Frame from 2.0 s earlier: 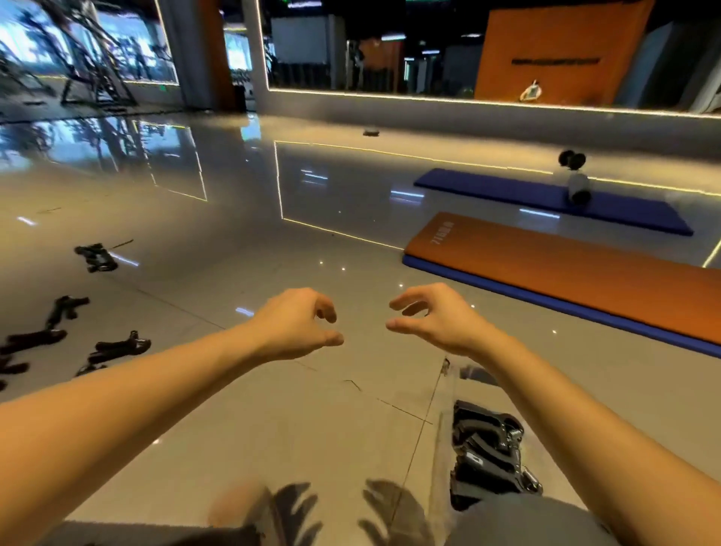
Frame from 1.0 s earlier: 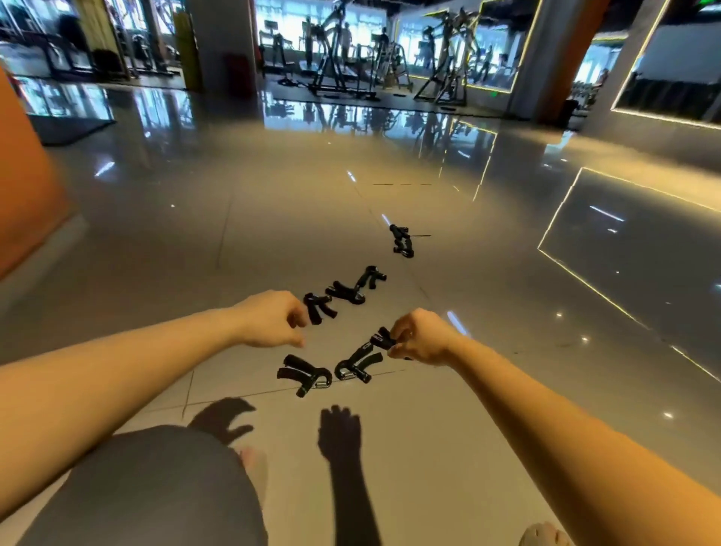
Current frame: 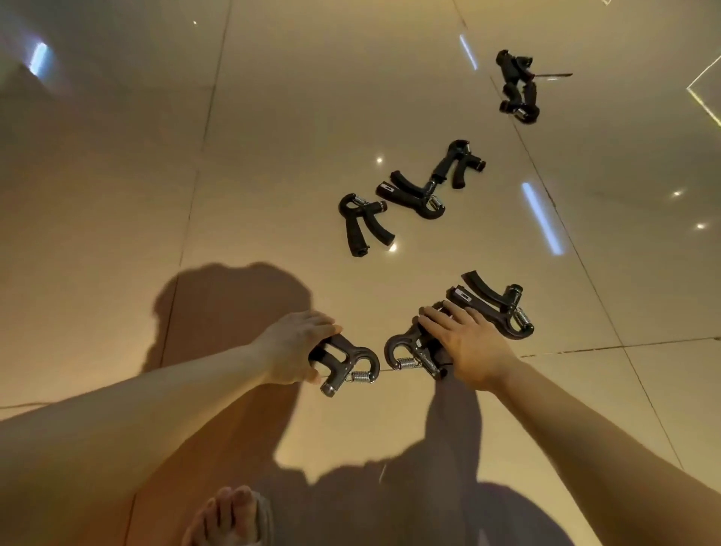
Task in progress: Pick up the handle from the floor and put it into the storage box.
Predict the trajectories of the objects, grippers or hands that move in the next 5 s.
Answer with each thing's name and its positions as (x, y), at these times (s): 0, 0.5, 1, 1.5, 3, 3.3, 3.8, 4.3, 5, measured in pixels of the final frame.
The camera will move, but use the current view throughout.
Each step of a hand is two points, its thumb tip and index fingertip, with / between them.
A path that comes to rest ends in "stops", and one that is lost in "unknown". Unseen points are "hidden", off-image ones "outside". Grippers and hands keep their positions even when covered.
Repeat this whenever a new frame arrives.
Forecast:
black hand grip strengthener: (344, 361) (339, 376) (334, 380) hidden hidden hidden hidden hidden hidden
black hand grip strengthener: (418, 348) (433, 367) (490, 421) hidden hidden hidden hidden hidden hidden
left hand: (323, 379)/(339, 326) (318, 392)/(320, 363) (321, 417)/(324, 368) unknown
right hand: (443, 355)/(421, 310) (445, 392)/(453, 359) (486, 450)/(516, 418) unknown

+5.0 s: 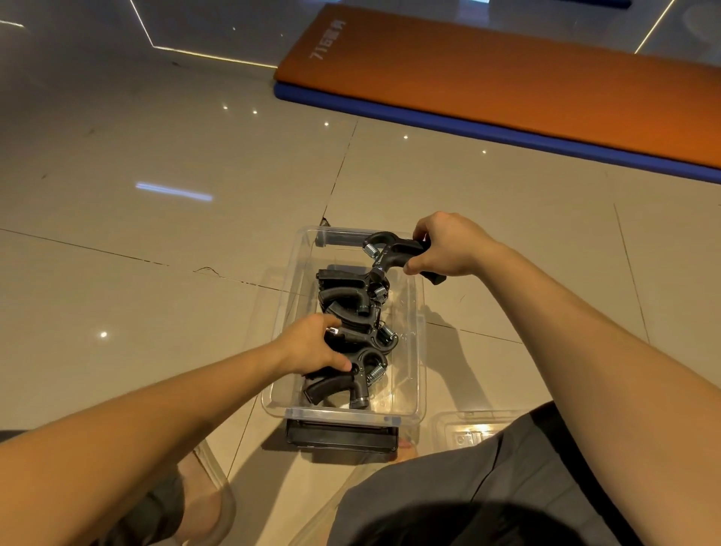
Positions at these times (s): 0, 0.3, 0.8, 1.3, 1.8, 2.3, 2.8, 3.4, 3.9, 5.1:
black hand grip strengthener: (397, 253) (380, 253) (343, 258) (339, 273) (349, 252) (364, 293) (365, 322) (362, 324) (330, 345) hidden
left hand: (352, 366)/(340, 319) (358, 268)/(337, 249) (319, 252)/(320, 227) (333, 245)/(325, 222) (355, 280)/(337, 234) (355, 315)/(357, 274) (355, 335)/(364, 298) (356, 332)/(363, 286) (239, 247)/(238, 221) outside
right hand: (403, 268)/(417, 250) (388, 267)/(403, 250) (362, 224)/(375, 234) (370, 233)/(369, 239) (386, 237)/(385, 241) (408, 291)/(416, 243) (413, 312)/(416, 251) (413, 312)/(417, 250) (309, 250)/(320, 248) outside

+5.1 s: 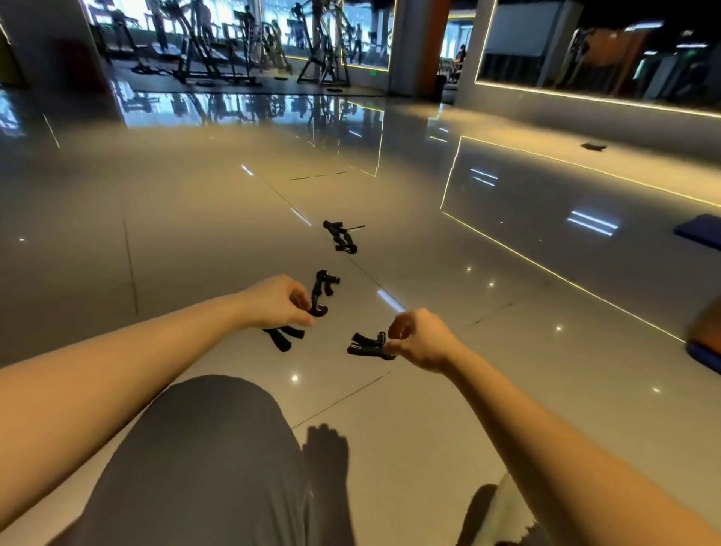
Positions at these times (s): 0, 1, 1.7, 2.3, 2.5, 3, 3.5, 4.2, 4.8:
black hand grip strengthener: (283, 334) (282, 321) (292, 345) (311, 351) (322, 343) (351, 346) (533, 480) outside outside
black hand grip strengthener: (371, 347) (376, 347) (389, 367) (387, 378) (389, 369) (431, 360) (663, 441) outside outside
left hand: (318, 320)/(314, 308) (304, 346)/(298, 321) (293, 361)/(276, 347) (307, 367)/(300, 348) (325, 357)/(314, 339) (357, 363)/(345, 333) (524, 500)/(496, 419) outside outside
right hand: (382, 343)/(387, 338) (365, 350)/(354, 332) (375, 365)/(398, 354) (387, 383)/(395, 379) (387, 377)/(395, 372) (429, 379)/(437, 364) outside/(702, 460) outside outside

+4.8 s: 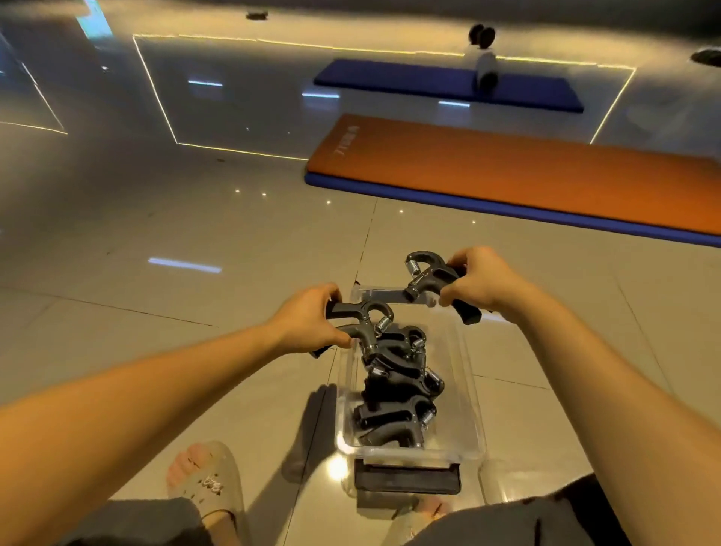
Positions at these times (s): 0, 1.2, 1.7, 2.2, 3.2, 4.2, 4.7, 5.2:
black hand grip strengthener: (358, 323) (407, 335) (407, 326) (407, 326) (407, 326) hidden hidden hidden
black hand grip strengthener: (437, 283) (449, 280) (444, 277) (419, 266) (416, 277) (407, 315) (410, 330) (408, 328)
left hand: (354, 342)/(343, 309) (399, 344)/(391, 317) (414, 299)/(400, 282) (394, 271)/(397, 264) (418, 304)/(410, 274) (399, 327)/(391, 296) (403, 338)/(396, 309) (393, 336)/(386, 311)
right hand: (438, 301)/(442, 280) (449, 297)/(453, 282) (443, 296)/(448, 280) (416, 254)/(424, 251) (433, 269)/(433, 270) (456, 331)/(454, 287) (461, 347)/(453, 297) (462, 348)/(454, 296)

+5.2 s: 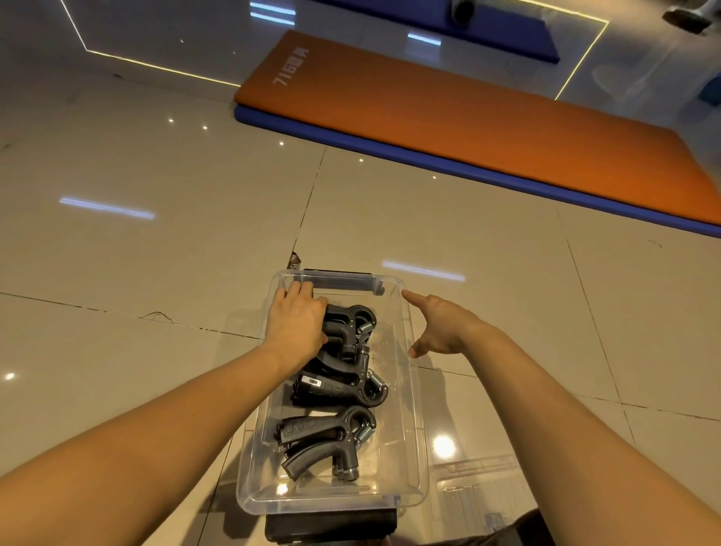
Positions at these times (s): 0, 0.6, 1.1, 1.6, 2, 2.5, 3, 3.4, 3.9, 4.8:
left hand: (328, 334)/(320, 301) (194, 289)/(183, 249) unknown
right hand: (408, 353)/(404, 286) (231, 301)/(247, 250) outside unknown

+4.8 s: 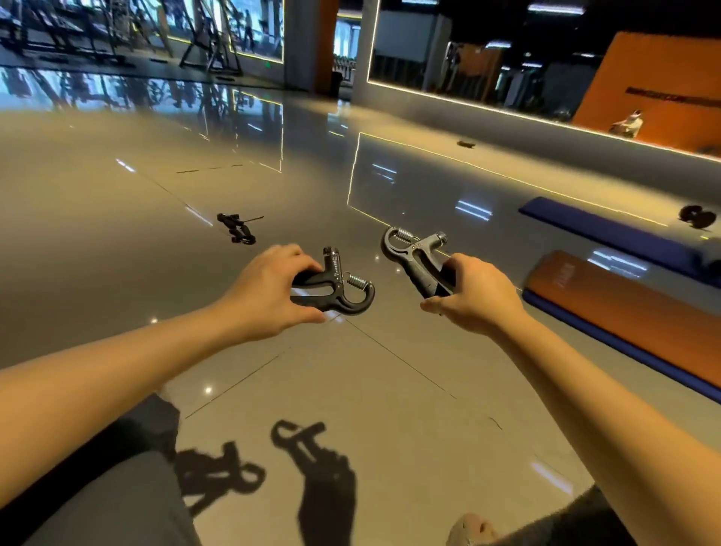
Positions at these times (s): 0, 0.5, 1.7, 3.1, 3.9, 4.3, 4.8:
black hand grip strengthener: (332, 286) (610, 420) outside outside stops
black hand grip strengthener: (417, 259) (720, 400) outside outside outside outside outside
left hand: (331, 318)/(322, 277) (606, 457)/(587, 399) outside outside outside outside outside
right hand: (419, 305)/(442, 280) (720, 463)/outside outside outside outside outside outside

